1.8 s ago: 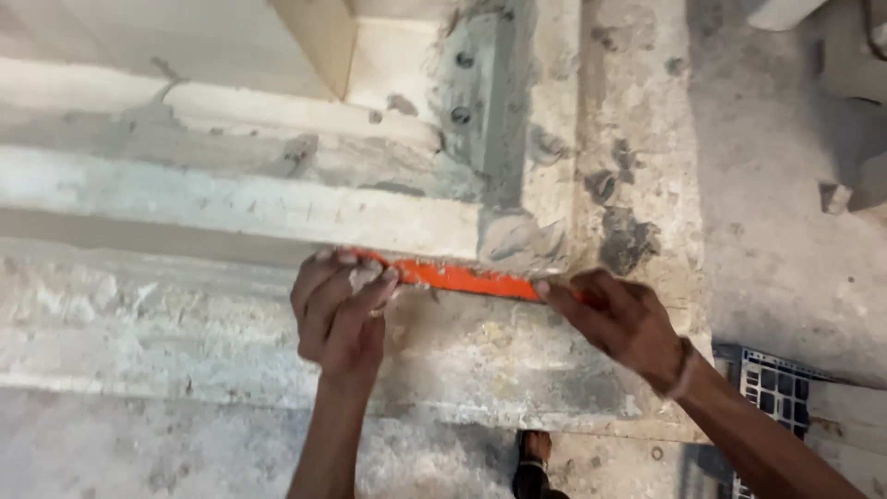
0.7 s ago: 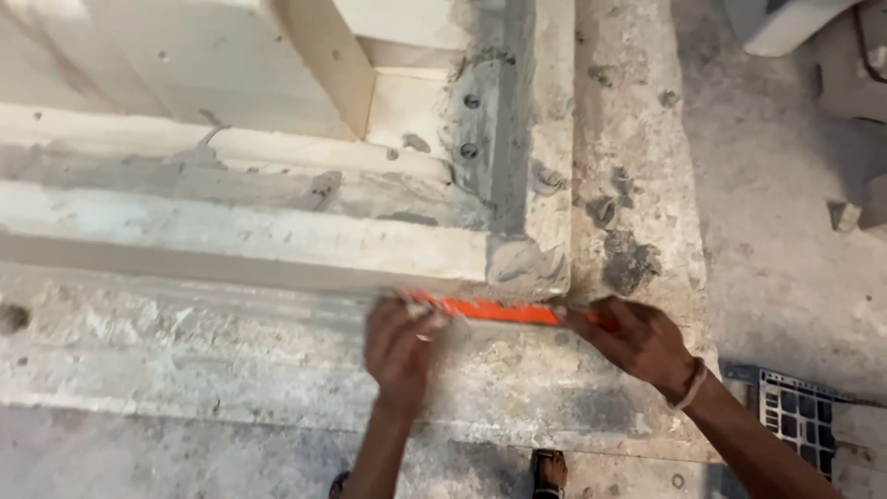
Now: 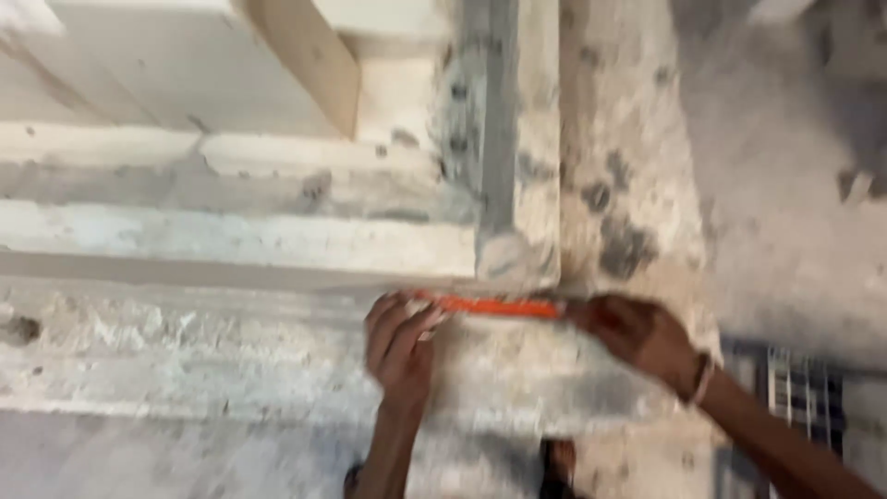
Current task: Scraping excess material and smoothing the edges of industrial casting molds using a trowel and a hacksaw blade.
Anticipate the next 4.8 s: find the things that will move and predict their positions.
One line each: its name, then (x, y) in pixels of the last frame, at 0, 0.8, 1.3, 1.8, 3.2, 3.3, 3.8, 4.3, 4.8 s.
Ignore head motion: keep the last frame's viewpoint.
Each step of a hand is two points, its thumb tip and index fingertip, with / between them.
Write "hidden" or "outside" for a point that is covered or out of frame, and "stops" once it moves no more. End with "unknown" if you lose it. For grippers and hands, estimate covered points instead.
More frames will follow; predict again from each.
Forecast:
orange hacksaw blade: (502, 306) (503, 285) (531, 310) (343, 475) (562, 276) (569, 250) (448, 232) (487, 233) (473, 266)
left hand: (428, 320)/(433, 311) (428, 303)/(426, 299) (451, 313)/(458, 302) (352, 465)/(350, 451) (588, 258)/(587, 259) (596, 239)/(593, 241) (467, 238)/(471, 237) (501, 242)/(506, 232) (484, 267)/(486, 249)
right hand: (593, 319)/(568, 308) (601, 299)/(566, 290) (615, 317)/(577, 306) outside/(401, 489) (502, 328)/(514, 316) (509, 304)/(521, 294) (433, 297)/(449, 285) (480, 296)/(489, 288) (462, 300)/(479, 292)

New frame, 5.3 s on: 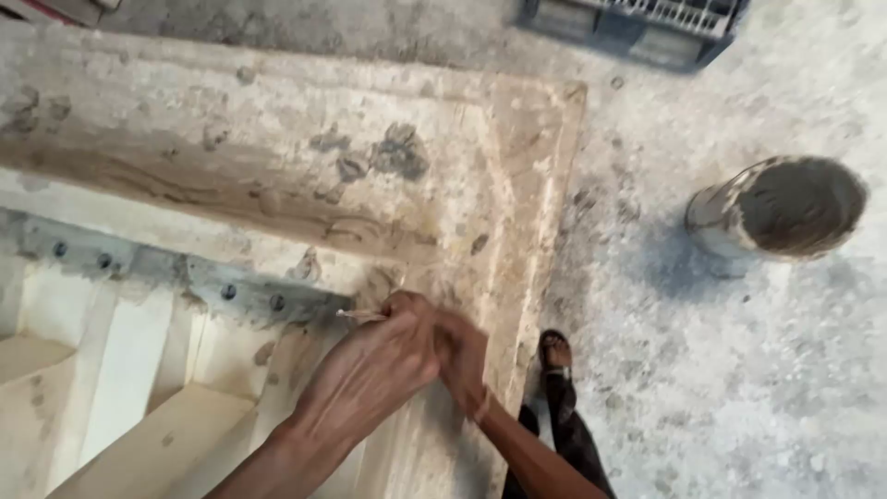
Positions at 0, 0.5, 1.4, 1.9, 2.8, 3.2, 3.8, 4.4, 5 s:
orange hacksaw blade: (395, 319) (413, 330) (418, 327) (393, 342) (407, 327) (412, 301) (405, 350) (390, 396) (413, 385)
left hand: (391, 341)/(378, 331) (389, 330)/(387, 332) (416, 329)/(392, 345) (390, 355)/(383, 345) (401, 352)/(397, 328) (395, 328)/(391, 336) (387, 369)/(383, 368) (380, 418)/(376, 408) (424, 406)/(429, 395)
right hand: (430, 337)/(428, 330) (436, 352)/(430, 332) (398, 306)/(381, 306) (444, 322)/(430, 312) (435, 325)/(432, 320) (455, 281)/(437, 280) (441, 322)/(424, 324) (442, 360)/(419, 362) (536, 321)/(519, 327)

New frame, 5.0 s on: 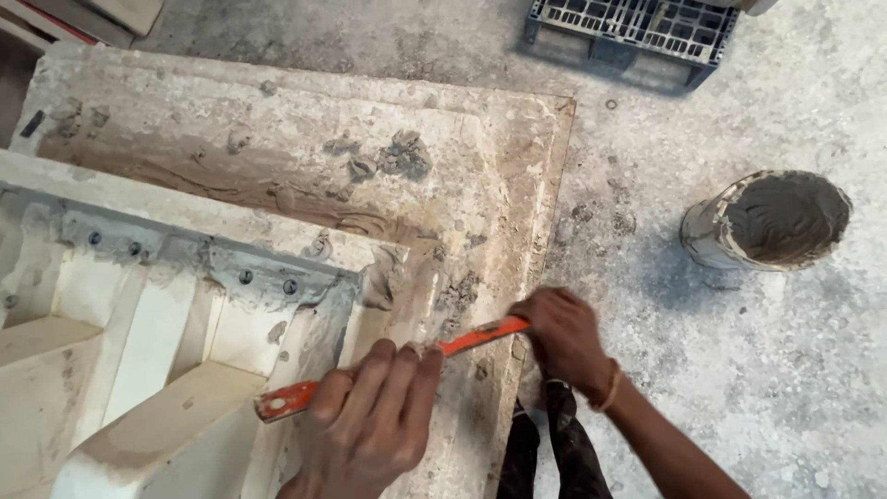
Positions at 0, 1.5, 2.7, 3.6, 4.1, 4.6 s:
orange hacksaw blade: (413, 358) (436, 287) (430, 287) outside outside outside
left hand: (421, 362)/(426, 353) (372, 349)/(367, 305) (367, 338)/(366, 299) outside outside outside
right hand: (530, 309)/(514, 314) (438, 289)/(430, 283) (428, 303)/(422, 302) outside outside outside

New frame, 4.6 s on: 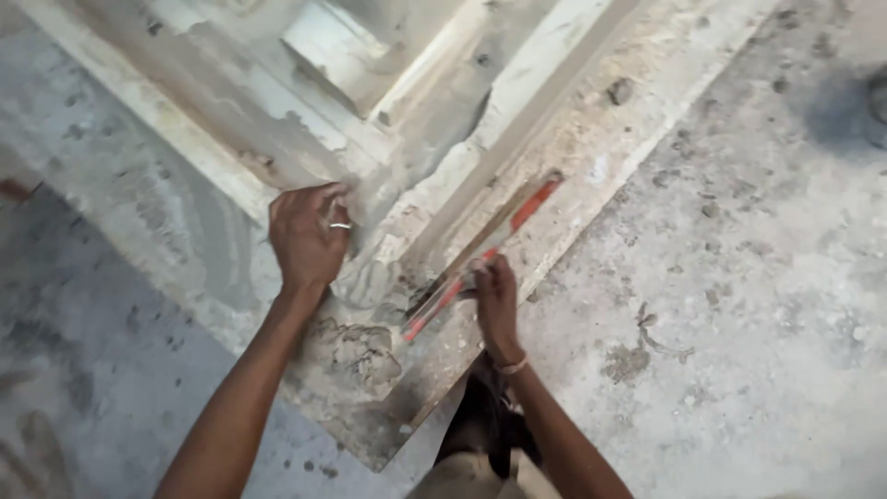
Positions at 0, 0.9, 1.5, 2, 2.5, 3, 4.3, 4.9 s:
orange hacksaw blade: (484, 256) (415, 281) (377, 297) (374, 263) (356, 291) (334, 282) (403, 264) (455, 221)
left hand: (341, 206)/(343, 189) (341, 200)/(346, 183) (357, 282)/(390, 272) (323, 270)/(359, 279) (312, 272)/(343, 282) (315, 244)/(357, 277) (430, 229)/(424, 231) (467, 202)/(460, 196)
right hand: (483, 268)/(478, 264) (408, 299)/(397, 298) (395, 326)/(401, 306) (394, 291)/(402, 278) (370, 303)/(375, 291) (353, 326)/(356, 311) (385, 316)/(384, 309) (413, 286)/(420, 277)

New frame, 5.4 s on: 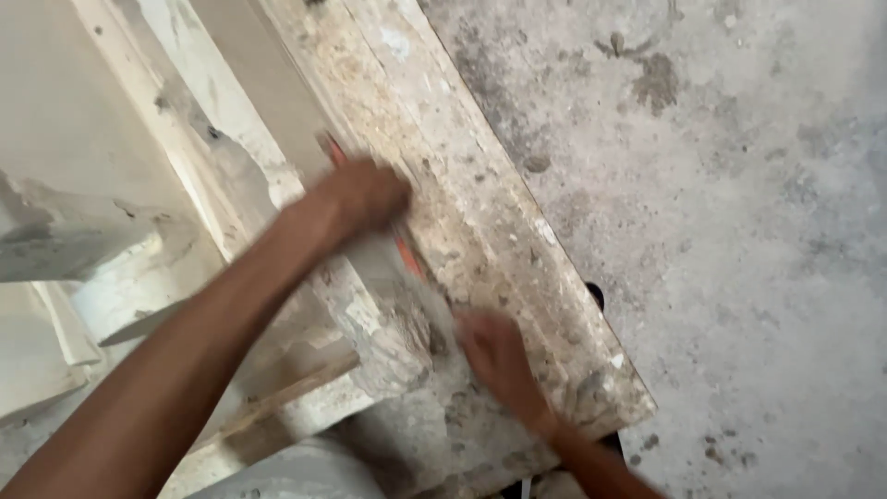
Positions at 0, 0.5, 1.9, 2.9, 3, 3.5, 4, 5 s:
orange hacksaw blade: (398, 238) (385, 217) (297, 249) (397, 407) (384, 392) (384, 232) (393, 245) (424, 272)
left hand: (386, 209)/(379, 216) (386, 186)/(369, 195) (315, 286)/(311, 291) (402, 406)/(382, 392) (378, 395)/(366, 376) (372, 234)/(373, 232) (385, 225)/(398, 228) (424, 228)/(413, 233)
right hand: (457, 326)/(449, 315) (445, 306)/(435, 288) (435, 294)/(429, 285) (476, 344)/(455, 332) (465, 322)/(442, 305) (452, 332)/(453, 328) (452, 355)/(454, 362) (462, 361)/(466, 369)

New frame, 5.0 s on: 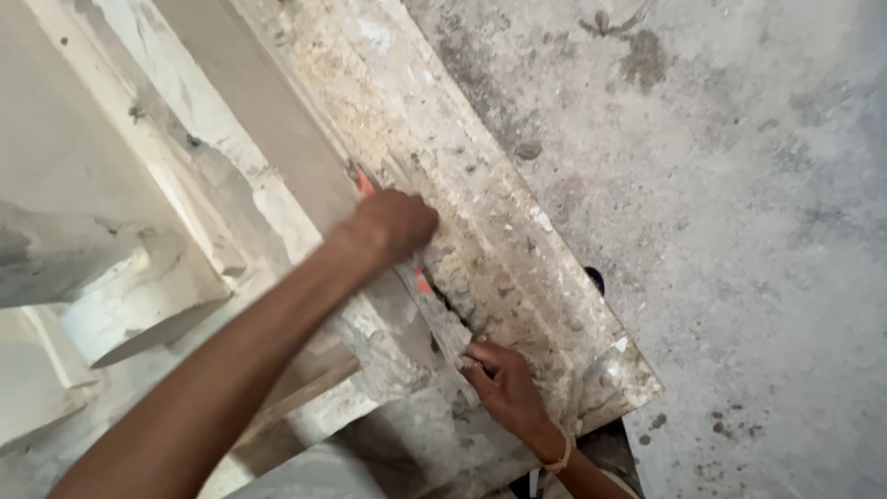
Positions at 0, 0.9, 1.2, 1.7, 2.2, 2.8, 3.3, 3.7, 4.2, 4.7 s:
orange hacksaw blade: (416, 272) (348, 188) (383, 239) (365, 207) (353, 193) (381, 282) (453, 482) outside outside outside
left hand: (413, 226)/(402, 232) (344, 174)/(334, 178) (372, 205)/(360, 211) (363, 194)/(355, 199) (351, 183)/(333, 198) (371, 286)/(356, 301) outside/(412, 491) outside outside outside
right hand: (460, 358)/(464, 366) (432, 258)/(428, 268) (460, 301)/(455, 297) (449, 286)/(447, 286) (438, 272)/(436, 272) (465, 352)/(472, 367) (576, 431)/(556, 385) outside (559, 490)/(550, 484) outside/(493, 493)

